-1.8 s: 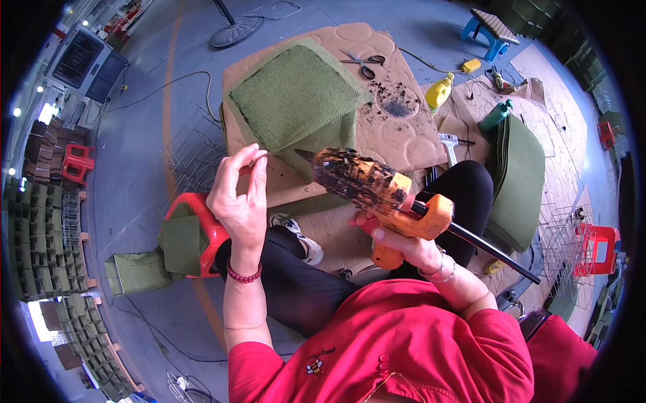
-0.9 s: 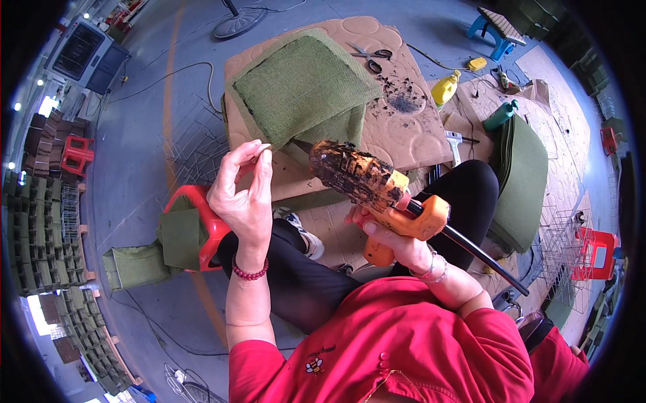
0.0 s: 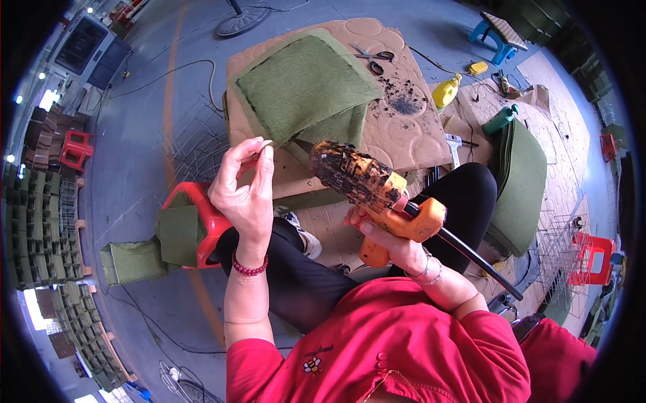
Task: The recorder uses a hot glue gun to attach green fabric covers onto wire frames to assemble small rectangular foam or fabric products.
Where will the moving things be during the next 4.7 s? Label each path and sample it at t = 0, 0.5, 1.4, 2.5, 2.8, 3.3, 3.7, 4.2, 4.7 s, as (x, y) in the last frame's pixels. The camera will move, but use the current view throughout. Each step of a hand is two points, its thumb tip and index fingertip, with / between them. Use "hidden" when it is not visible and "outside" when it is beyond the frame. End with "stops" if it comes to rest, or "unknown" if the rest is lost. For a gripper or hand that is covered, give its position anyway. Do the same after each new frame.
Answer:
orange hot glue gun: (383, 198) (398, 191) (400, 193) (422, 181) (433, 175) (444, 163) (448, 164) (450, 158) (442, 162)
green fabric-covered box: (306, 93) (303, 101) (317, 95) (316, 92) (319, 95) (317, 103) (324, 110) (323, 115) (320, 119)
left hand: (267, 148)/(257, 139) (283, 144)/(279, 137) (285, 143)/(277, 134) (287, 131)/(279, 125) (290, 131)/(281, 125) (298, 111)/(287, 102) (306, 108)/(294, 105) (303, 105)/(292, 100) (299, 108)/(288, 105)
right hand: (364, 227)/(358, 217) (379, 218)/(370, 210) (380, 216)/(375, 210) (403, 201)/(399, 189) (413, 195)/(409, 181) (425, 175)/(424, 164) (426, 175)/(427, 162) (434, 171)/(428, 162) (429, 176)/(421, 168)

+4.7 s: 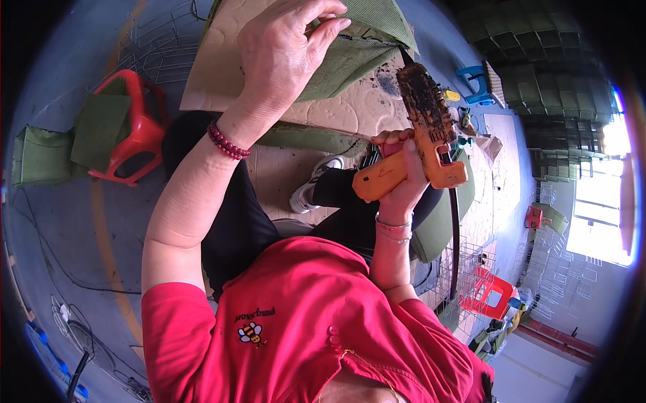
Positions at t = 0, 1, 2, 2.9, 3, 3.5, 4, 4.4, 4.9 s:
orange hot glue gun: (426, 136) (412, 138) (413, 141) (400, 142) (399, 142) (410, 138) (402, 144) (392, 138) (390, 140)
left hand: (339, 17)/(336, 8) (343, 26)/(340, 13) (345, 27)/(342, 14) (341, 27)/(337, 16) (341, 27)/(337, 16) (338, 28)/(335, 17) (339, 29)/(336, 18) (330, 22)/(329, 10) (320, 25)/(319, 12)
right hand: (408, 143)/(402, 133) (388, 148)/(387, 137) (389, 151)/(388, 138) (375, 152)/(375, 135) (372, 152)/(371, 135) (383, 148)/(384, 134) (374, 153)/(374, 134) (363, 152)/(357, 138) (353, 154)/(347, 141)

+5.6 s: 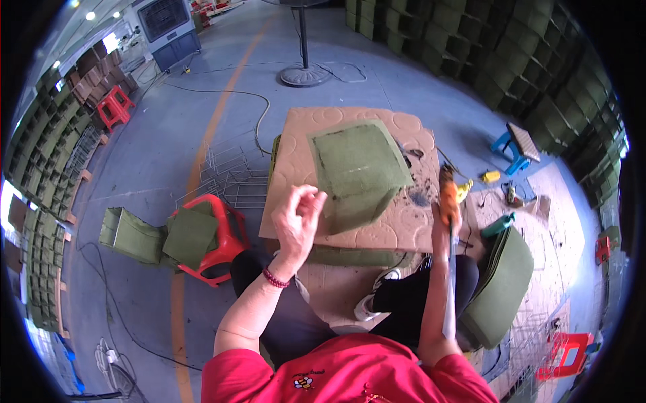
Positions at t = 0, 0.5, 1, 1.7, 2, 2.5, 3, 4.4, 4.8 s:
orange hot glue gun: (448, 196) (403, 200) (424, 207) stops
green fabric-covered box: (358, 171) (343, 167) (343, 167) (349, 160) stops
left hand: (319, 196)/(311, 192) (332, 216)/(312, 193) (304, 201)/(298, 187) (331, 176)/(350, 196) (340, 173)/(351, 192) (344, 179)/(352, 191) (347, 193)/(351, 202) (348, 191)/(352, 199) (337, 187)/(345, 198)
right hand: (438, 208)/(441, 199) (403, 206)/(410, 197) (412, 177)/(389, 198) (388, 177)/(376, 194) (381, 182)/(375, 193) (380, 185)/(373, 196) (377, 193)/(372, 205) (371, 193)/(365, 201) (361, 190)/(357, 198)

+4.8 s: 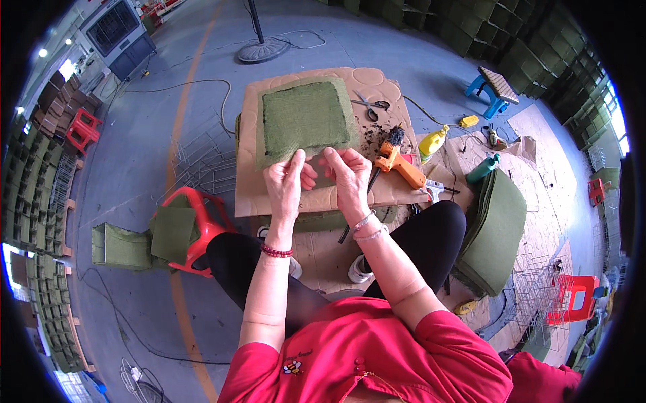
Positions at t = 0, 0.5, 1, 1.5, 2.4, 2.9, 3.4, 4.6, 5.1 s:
orange hot glue gun: (397, 159) (397, 159) (397, 159) (397, 159) (397, 159) (397, 159) (397, 159) (393, 154) (434, 145)
left hand: (301, 151)/(312, 161) (291, 155)/(304, 163) (285, 158)/(299, 167) (281, 156)/(291, 163) (272, 164)/(279, 170) (265, 162)/(267, 168) (300, 172)/(289, 175) (304, 162)/(291, 138) (300, 161)/(287, 141)
right hand: (328, 150)/(325, 159) (309, 154)/(305, 158) (310, 154)/(307, 165) (298, 158)/(294, 165) (296, 155)/(293, 168) (347, 162)/(358, 151) (340, 150)/(342, 136) (403, 170)/(407, 156) (413, 161)/(420, 148)

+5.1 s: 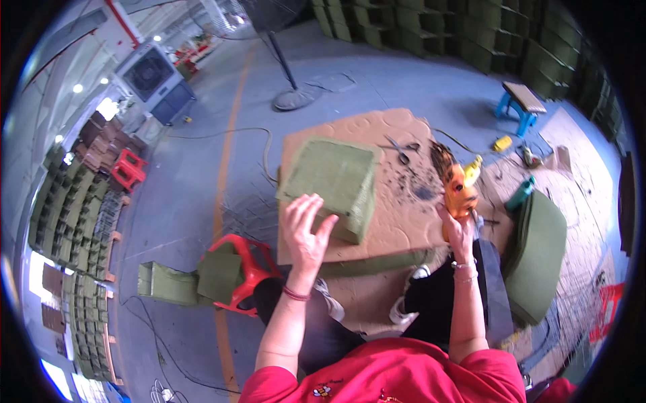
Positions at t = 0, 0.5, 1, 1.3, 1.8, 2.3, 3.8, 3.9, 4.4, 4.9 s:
orange hot glue gun: (456, 191) (421, 199) (415, 227) (417, 235) (417, 219) (422, 185) (420, 215) (424, 213) (424, 222) (388, 234)
left hand: (333, 218)/(319, 201) (335, 217)/(322, 203) (334, 216)/(322, 201) (332, 215)/(321, 200) (333, 217)/(322, 201) (333, 216)/(321, 202) (338, 202)/(333, 193) (340, 200)/(335, 192) (328, 199)/(322, 191) (321, 203)/(316, 199)
right hand: (442, 206)/(448, 192) (424, 208)/(416, 209) (418, 237)/(411, 236) (420, 247)/(412, 243) (420, 229)/(412, 227) (424, 193)/(417, 194) (424, 227)/(418, 222) (428, 225)/(421, 220) (429, 233)/(419, 228) (392, 245)/(386, 243)

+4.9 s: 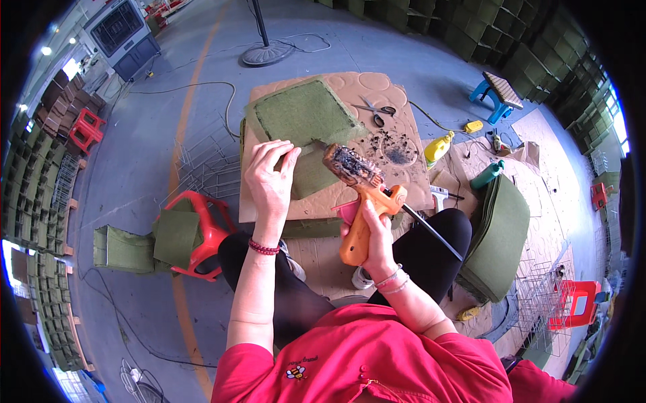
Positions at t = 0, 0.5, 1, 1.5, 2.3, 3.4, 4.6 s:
orange hot glue gun: (367, 188) (382, 185) (384, 186) (382, 189) (421, 164) (378, 157) (378, 157)
left hand: (295, 151)/(290, 146) (296, 152)/(291, 148) (300, 156)/(294, 151) (301, 162)/(297, 154) (294, 156)/(282, 143) (298, 156)/(295, 146) (302, 163)/(301, 155)
right hand: (369, 201)/(361, 199) (379, 197)/(371, 197) (384, 198)/(375, 198) (380, 200)/(373, 198) (418, 167)/(412, 171) (357, 139)/(351, 121) (349, 101)/(348, 82)

